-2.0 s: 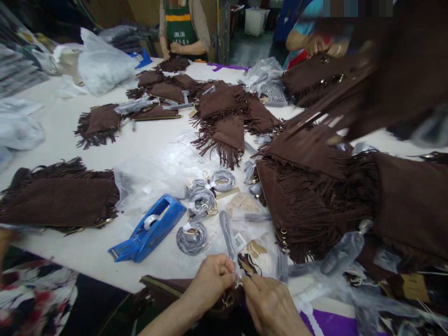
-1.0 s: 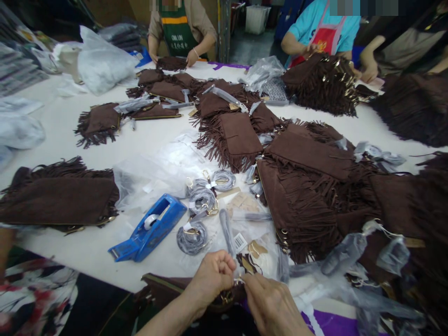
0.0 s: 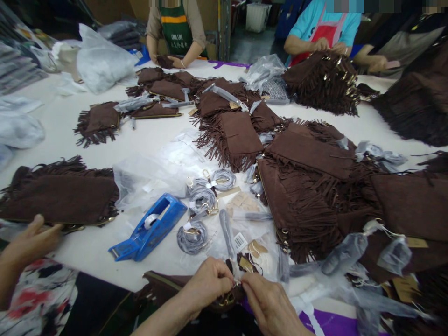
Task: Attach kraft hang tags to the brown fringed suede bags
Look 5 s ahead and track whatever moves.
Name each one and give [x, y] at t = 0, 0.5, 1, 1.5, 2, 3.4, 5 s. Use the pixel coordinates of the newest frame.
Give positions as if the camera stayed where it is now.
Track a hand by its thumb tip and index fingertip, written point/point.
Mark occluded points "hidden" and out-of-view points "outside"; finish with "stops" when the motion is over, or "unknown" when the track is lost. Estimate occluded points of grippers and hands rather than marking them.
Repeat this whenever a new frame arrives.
brown fringed suede bag: [186, 297] [186, 298] [188, 297] [188, 296] [188, 296] [183, 306] [304, 217]
kraft hang tag: [253, 268] [254, 268] [254, 253] [255, 251] [252, 265] [244, 293] hidden
left hand: [230, 286]/[234, 292] [230, 285]/[230, 286] [222, 266]/[220, 269] [237, 269]/[234, 263] [229, 266]/[232, 267] [237, 273]/[235, 273] unknown
right hand: [249, 286]/[242, 293] [248, 287]/[240, 290] [237, 269]/[230, 274] [238, 262]/[236, 271] [255, 266]/[244, 260] [252, 289]/[254, 289] [416, 242]/[399, 233]

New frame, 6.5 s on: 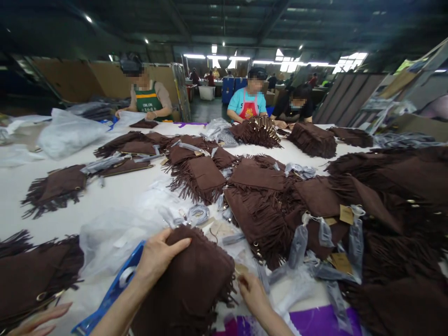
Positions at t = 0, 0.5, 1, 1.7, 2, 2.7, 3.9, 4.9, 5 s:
brown fringed suede bag: [188, 285] [183, 315] [190, 314] [194, 312] [192, 313] [182, 326] [187, 327] [191, 318] [190, 318]
left hand: [189, 240]/[181, 241] [214, 299]/[209, 300] [223, 302]/[228, 290] [225, 310]/[233, 289] [225, 313]/[233, 289] outside/[235, 322] [234, 333]/[229, 331] [237, 305]/[231, 314] [236, 306]/[230, 316]
right hand: [238, 287]/[232, 288] [245, 272]/[246, 277] [239, 282]/[235, 287] [244, 292]/[239, 297] [240, 293]/[233, 295] [236, 312]/[236, 323] [244, 328]/outside [233, 296]/[235, 310] [233, 295]/[237, 310]

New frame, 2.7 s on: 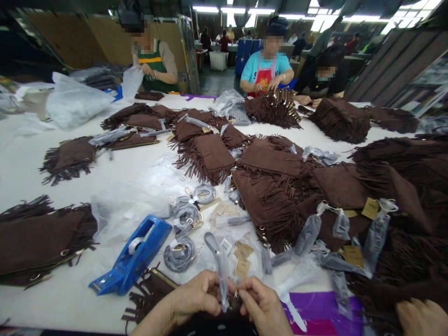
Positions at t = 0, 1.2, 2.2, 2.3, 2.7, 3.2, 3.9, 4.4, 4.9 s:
brown fringed suede bag: [183, 303] [188, 304] [191, 300] [190, 300] [190, 298] [189, 296] [188, 297] [184, 294] [181, 290]
kraft hang tag: hidden hidden hidden hidden [243, 283] [247, 279] [255, 294] [237, 288] [235, 278]
left hand: [218, 318]/[237, 300] [235, 309]/[231, 306] [239, 285]/[233, 291] [238, 285]/[232, 292] [235, 277]/[231, 289] [229, 272]/[225, 280] [225, 262]/[219, 276] [225, 273]/[229, 270] [226, 283]/[234, 277]
right hand: [238, 290]/[237, 298] [245, 305]/[242, 313] [236, 276]/[237, 287] [236, 275]/[239, 288] [250, 275]/[252, 287] [252, 277]/[246, 277] [252, 304]/[250, 304] [241, 284]/[238, 289] [234, 279]/[228, 287]

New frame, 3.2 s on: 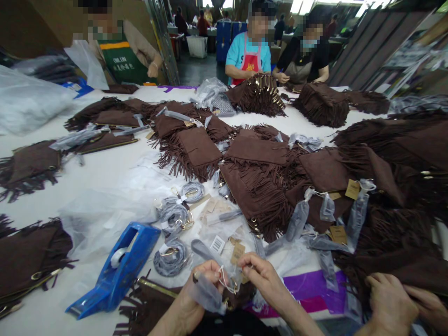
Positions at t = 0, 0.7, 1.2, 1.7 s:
brown fringed suede bag: [178, 308] [178, 308] [174, 306] [170, 303]
kraft hang tag: [242, 274] [251, 287] [231, 286] [229, 277]
left hand: [222, 272]/[219, 280] [218, 262]/[213, 276] [218, 274]/[223, 269] [220, 284]/[229, 275]
right hand: [246, 272]/[241, 272] [249, 298]/[246, 298] [235, 284]/[233, 287] [228, 278]/[223, 286]

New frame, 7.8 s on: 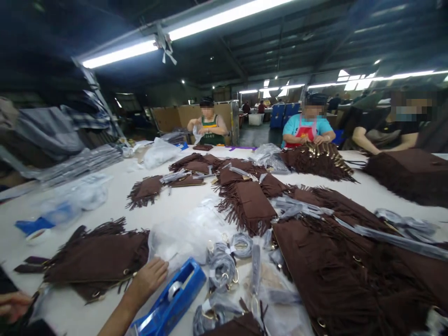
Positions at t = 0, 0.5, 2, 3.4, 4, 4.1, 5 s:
brown fringed suede bag: [231, 329] [231, 329] outside outside outside outside outside
left hand: [163, 272]/[168, 279] outside outside outside outside outside outside

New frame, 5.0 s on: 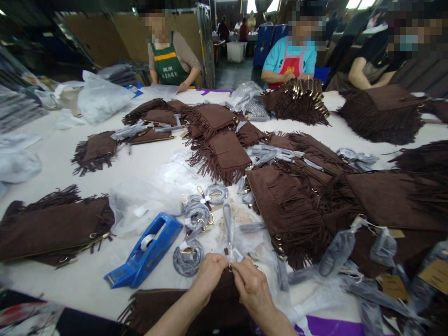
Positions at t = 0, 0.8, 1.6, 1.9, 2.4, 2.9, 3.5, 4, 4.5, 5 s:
left hand: [227, 262]/[223, 272] [227, 264]/[226, 272] [227, 264]/[225, 271] [227, 265]/[225, 273] [227, 264]/[224, 273] [228, 264]/[225, 274] [230, 270]/[232, 276] [234, 277]/[238, 258] [236, 267]/[236, 275] [236, 258]/[236, 271]
right hand: [239, 269]/[230, 271] [241, 268]/[237, 274] [242, 271]/[233, 273] [241, 272]/[233, 275] [241, 271]/[231, 272] [236, 267]/[234, 272] [237, 270]/[237, 273] [244, 266]/[242, 264] [241, 270]/[239, 270] [243, 262]/[239, 261]

